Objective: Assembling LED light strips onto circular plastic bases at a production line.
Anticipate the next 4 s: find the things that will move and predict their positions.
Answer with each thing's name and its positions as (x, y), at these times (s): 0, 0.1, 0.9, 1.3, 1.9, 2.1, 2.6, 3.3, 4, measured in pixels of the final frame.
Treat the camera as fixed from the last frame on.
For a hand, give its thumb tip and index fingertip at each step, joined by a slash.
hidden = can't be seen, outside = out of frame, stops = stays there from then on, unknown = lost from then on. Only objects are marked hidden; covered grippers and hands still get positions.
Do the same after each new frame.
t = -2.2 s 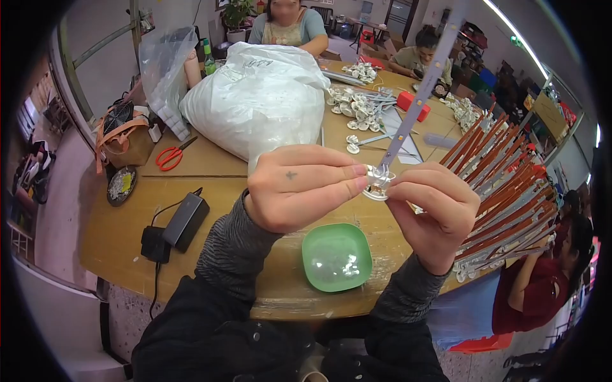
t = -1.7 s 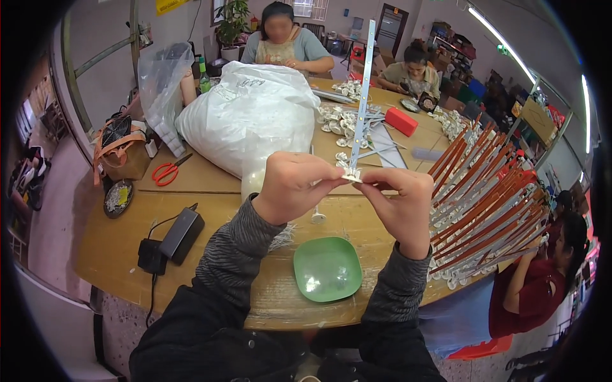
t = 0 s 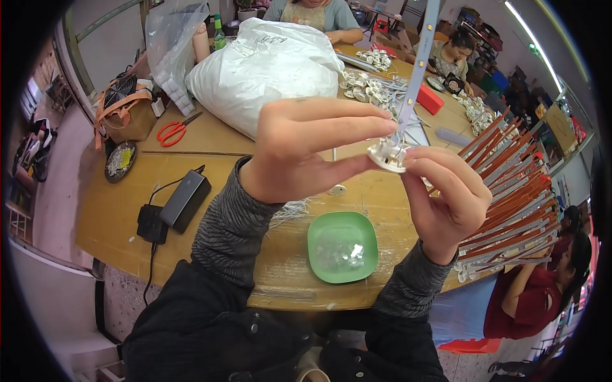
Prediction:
LED strip on round white base: (418, 74) (428, 75) (428, 88) (440, 96) (420, 76) (401, 61) (390, 42) (386, 59) (399, 73)
left hand: (367, 150)/(389, 128) (365, 147)/(381, 133) (365, 154)/(385, 140) (368, 157)/(385, 150) (365, 146)/(377, 135) (363, 132)/(372, 124) (354, 122)/(362, 116) (367, 123)/(375, 110) (356, 129)/(364, 114)
right hand: (405, 166)/(415, 160) (410, 163)/(419, 157) (410, 167)/(427, 155) (412, 177)/(429, 163) (404, 160)/(416, 146) (395, 142)/(400, 130) (382, 128)/(384, 119) (389, 129)/(396, 117) (385, 141)/(394, 131)

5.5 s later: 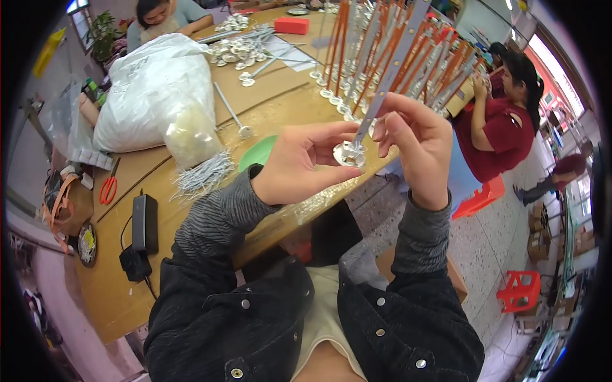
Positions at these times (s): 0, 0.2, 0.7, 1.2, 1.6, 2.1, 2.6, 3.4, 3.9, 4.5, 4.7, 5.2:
LED strip on round white base: (392, 72) (412, 122) (526, 142) (503, 110) (493, 100) (491, 101) (491, 100) hidden hidden hidden hidden hidden
LED strip on round white base: hidden hidden (403, 85) (403, 85) (403, 85) (403, 85) (403, 85) (403, 85) (403, 89) (427, 78) (391, 26) outside
left hand: (353, 173)/(359, 124) (363, 201)/(377, 156) (357, 228)/(340, 227) (345, 245)/(333, 238) (345, 246)/(333, 239) (346, 246)/(332, 238) (346, 247)/(332, 238) (351, 245)/(334, 240) (354, 244)/(340, 238) (358, 179)/(362, 160) (344, 108)/(335, 61) (294, 54)/(319, 53)
right hand: (387, 116)/(376, 95) (401, 136)/(393, 131) (499, 152)/(499, 151) (490, 118)/(490, 118) (483, 109)/(482, 110) (479, 110)/(479, 112) (479, 111)/(479, 112) (476, 128)/(469, 133) (382, 128)/(386, 127) (390, 119)/(393, 122) (360, 64)/(363, 67) (321, 28)/(322, 32)

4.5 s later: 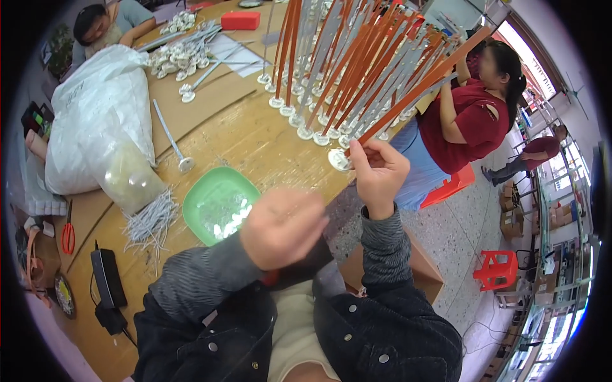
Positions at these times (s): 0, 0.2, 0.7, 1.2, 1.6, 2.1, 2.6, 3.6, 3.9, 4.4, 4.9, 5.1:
LED strip on round white base: (406, 100) (362, 32) outside outside outside (129, 25) (133, 3) (84, 55) (90, 48) (87, 49) (101, 46) (141, 58)
left hand: (314, 223)/(317, 207) (288, 151)/(271, 86) (201, 94)/(248, 74) (216, 103)/(201, 80) (199, 103)/(191, 95) (167, 108)/(159, 102) (160, 105)/(151, 99) (151, 134)/(124, 122) (150, 126)/(127, 119) (145, 118)/(129, 112) (142, 129)/(121, 105) (138, 111)/(118, 64)
right hand: (352, 140)/(356, 143) (308, 87)/(314, 90) (243, 40)/(247, 46) (234, 32)/(238, 39) (208, 52)/(211, 55) (190, 98)/(190, 85) (188, 92)/(182, 82) (180, 113)/(179, 82) (179, 110)/(175, 85) (175, 94)/(165, 78) (181, 104)/(167, 90) (187, 77)/(178, 64)

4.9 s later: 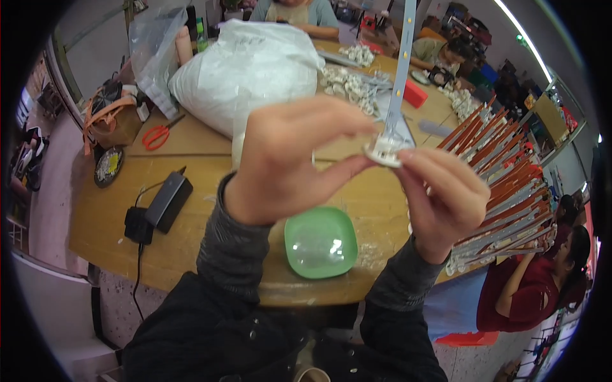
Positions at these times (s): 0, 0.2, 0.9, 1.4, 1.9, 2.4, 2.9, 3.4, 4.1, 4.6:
LED strip on round white base: (402, 72) (393, 98) hidden hidden hidden hidden (367, 104) (366, 103) (377, 151) (367, 106)
small clear plastic tab: hidden hidden hidden (316, 247) (327, 242) (336, 223) (405, 123) (382, 142) (388, 136) (393, 132)
left hand: (361, 152)/(371, 125) (364, 134)/(382, 87) (321, 209)/(331, 173) (324, 207)/(334, 174) (337, 203)/(348, 173) (348, 185)/(360, 157) (370, 131)/(389, 103) (371, 125)/(386, 95) (387, 165)/(397, 144) (385, 120)/(391, 93)
right hand: (398, 162)/(407, 149) (408, 142)/(413, 130) (311, 257)/(309, 244) (325, 248)/(322, 241) (334, 244)/(329, 240) (342, 224)/(343, 221) (418, 134)/(420, 123) (393, 139)/(400, 124) (384, 175)/(414, 139) (397, 142)/(397, 119)

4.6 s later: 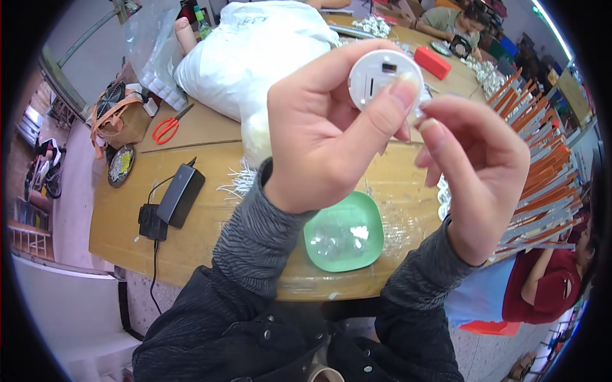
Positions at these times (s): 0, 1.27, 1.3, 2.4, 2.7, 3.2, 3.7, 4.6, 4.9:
LED strip on round white base: (384, 81) (349, 50) (348, 49) (335, 48) (332, 46) (355, 56) (393, 121) (330, 89) (330, 89)
small clear plastic tab: (420, 113) (406, 135) (406, 135) hidden hidden hidden hidden hidden hidden
left hand: (409, 98)/(414, 63) (380, 125)/(415, 90) (379, 126)/(415, 91) (400, 137)/(423, 92) (393, 136)/(422, 90) (408, 159)/(439, 117) (381, 150)/(410, 87) (274, 90)/(274, 99) (288, 109)/(272, 138)
right hand: (425, 127)/(424, 96) (419, 153)/(422, 146) (419, 154)/(422, 146) (404, 143)/(410, 135) (405, 139)/(413, 133) (420, 157)/(446, 146) (404, 138)/(413, 114) (382, 178)/(382, 174) (452, 228)/(455, 228)

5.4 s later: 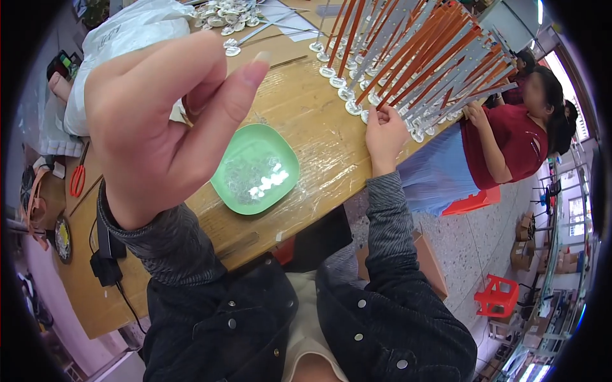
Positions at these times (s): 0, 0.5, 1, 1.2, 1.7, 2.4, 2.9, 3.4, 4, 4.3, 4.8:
LED strip on round white base: (423, 69) (448, 87) hidden hidden outside outside outside outside hidden hidden hidden
left hand: (238, 64)/(193, 95) (247, 77)/(195, 105) (282, 88)/(282, 17) (235, 91)/(213, 14) (185, 66)/(172, 44) (174, 76)/(161, 49) (178, 77)/(162, 49) (169, 87)/(158, 54) (180, 47)/(171, 33) (187, 38)/(180, 30) (184, 39)/(178, 31)
right hand: (372, 107)/(380, 108) (384, 117)/(387, 118) (375, 44)/(354, 31) outside (276, 38)/outside (260, 56)/(245, 18) (239, 57)/(238, 12) (239, 70)/(230, 34) (237, 30)/(235, 15) (232, 25)/(229, 15) (228, 24)/(228, 14)

